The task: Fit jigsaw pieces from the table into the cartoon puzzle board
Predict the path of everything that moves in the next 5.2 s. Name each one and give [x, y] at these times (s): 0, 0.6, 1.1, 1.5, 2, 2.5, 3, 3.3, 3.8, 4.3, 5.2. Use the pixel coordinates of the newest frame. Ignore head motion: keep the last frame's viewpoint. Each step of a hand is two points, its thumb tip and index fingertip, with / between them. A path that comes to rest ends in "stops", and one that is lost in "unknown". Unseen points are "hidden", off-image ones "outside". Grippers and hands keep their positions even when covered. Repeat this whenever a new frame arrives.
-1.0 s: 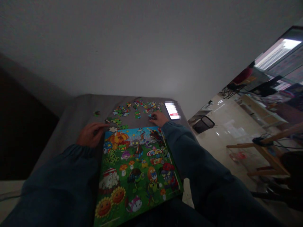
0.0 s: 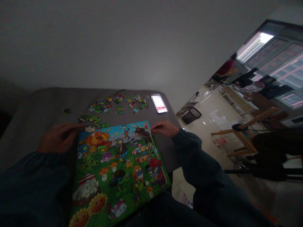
dark multicolored jigsaw piece: [151, 131] [145, 130] [148, 133] [147, 134] [148, 134] hidden hidden hidden hidden hidden hidden
blue patterned jigsaw piece: [136, 111] [136, 111] [136, 111] [136, 111] [136, 111] [136, 111] [136, 111] [136, 111] [136, 111] [134, 112] [131, 126]
right hand: [151, 131]/[150, 131] [147, 135]/[142, 130] [149, 137]/[146, 131] [149, 139]/[147, 132] [150, 138]/[148, 133] [143, 142]/[138, 132] [142, 139]/[138, 131] [142, 139]/[138, 131] [141, 136]/[137, 129] [134, 115]/[131, 112] [135, 131]/[129, 127]

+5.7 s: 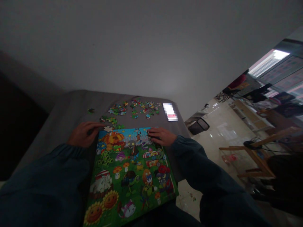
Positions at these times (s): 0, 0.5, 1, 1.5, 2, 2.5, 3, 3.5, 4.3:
blue-green jigsaw piece: [148, 116] [148, 116] [148, 116] [148, 116] [154, 126] [145, 128] [144, 128] [143, 129] hidden
right hand: [152, 140]/[147, 135] [147, 140]/[142, 132] [156, 137]/[152, 131] [150, 118]/[148, 113] [154, 126]/[152, 125] [146, 131]/[143, 129] [144, 133]/[141, 129] [144, 133]/[141, 125] [145, 133]/[142, 124]

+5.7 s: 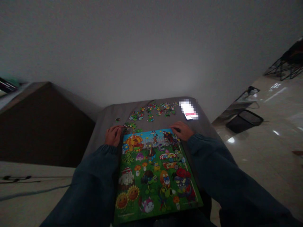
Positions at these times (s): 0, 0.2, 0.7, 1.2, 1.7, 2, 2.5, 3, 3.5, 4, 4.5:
jigsaw piece with pale cardboard back: hidden hidden [123, 128] [133, 124] [175, 137] [178, 141] hidden hidden hidden hidden hidden
left hand: [124, 130]/[123, 127] [130, 129]/[130, 125] [125, 130]/[125, 127] [136, 123]/[129, 125] [175, 139]/[176, 138] [177, 141]/[177, 142] [181, 144]/[184, 143] [178, 143]/[181, 142] [174, 160]/[179, 153] [172, 156]/[178, 150] [174, 157]/[178, 147]

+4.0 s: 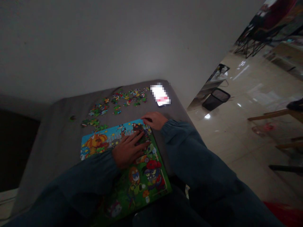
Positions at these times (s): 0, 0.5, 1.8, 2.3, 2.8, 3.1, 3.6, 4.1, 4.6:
left hand: [142, 152]/[149, 143] [144, 152]/[149, 140] [116, 142]/[122, 135] [78, 136]/[77, 131] [81, 138]/[80, 132] [81, 138]/[80, 132] [83, 132]/[82, 126] [89, 126]/[88, 121] [97, 128]/[97, 124]
right hand: [144, 121]/[140, 120] [144, 120]/[140, 120] [140, 129]/[138, 124] [143, 143]/[136, 125] stops

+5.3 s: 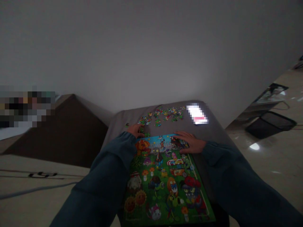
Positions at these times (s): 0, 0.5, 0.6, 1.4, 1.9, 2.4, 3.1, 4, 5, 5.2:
bunch of green jigsaw pieces: [143, 131] [142, 130] [143, 130] [142, 131] [143, 131] [143, 131] [143, 132] [133, 134] [140, 156] [131, 142]
left hand: [143, 131]/[143, 128] [142, 130]/[142, 128] [142, 130]/[142, 126] [143, 132]/[142, 130] [144, 133]/[143, 131] [146, 134]/[145, 131] [145, 133]/[145, 131] [138, 134]/[138, 133] [151, 161]/[150, 157] [141, 138]/[141, 138]
right hand: [179, 153]/[173, 136] [180, 153]/[173, 136] [180, 153]/[173, 137] [179, 153]/[173, 137] [180, 153]/[173, 137] [180, 153]/[173, 137] [180, 153]/[173, 137] [179, 153]/[173, 137] [153, 163]/[153, 156] [157, 162]/[157, 157]

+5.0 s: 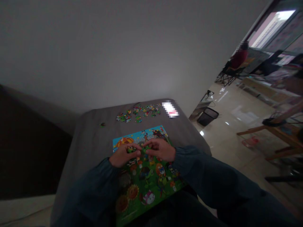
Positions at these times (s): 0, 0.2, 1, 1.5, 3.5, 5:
bunch of green jigsaw pieces: [132, 149] [118, 139] [107, 142] [107, 142] [131, 152] [116, 144]
green jigsaw piece: [144, 148] [147, 151] [158, 182] [160, 185] hidden hidden
left hand: [141, 152]/[139, 150] [127, 135]/[126, 135] [109, 131]/[111, 133] [108, 132]/[111, 132] [134, 140]/[137, 141] [121, 147]/[117, 139]
right hand: [145, 153]/[142, 148] [148, 151]/[145, 149] [161, 186]/[155, 182] [162, 191]/[157, 181] [158, 189]/[152, 176] [169, 174]/[170, 170]

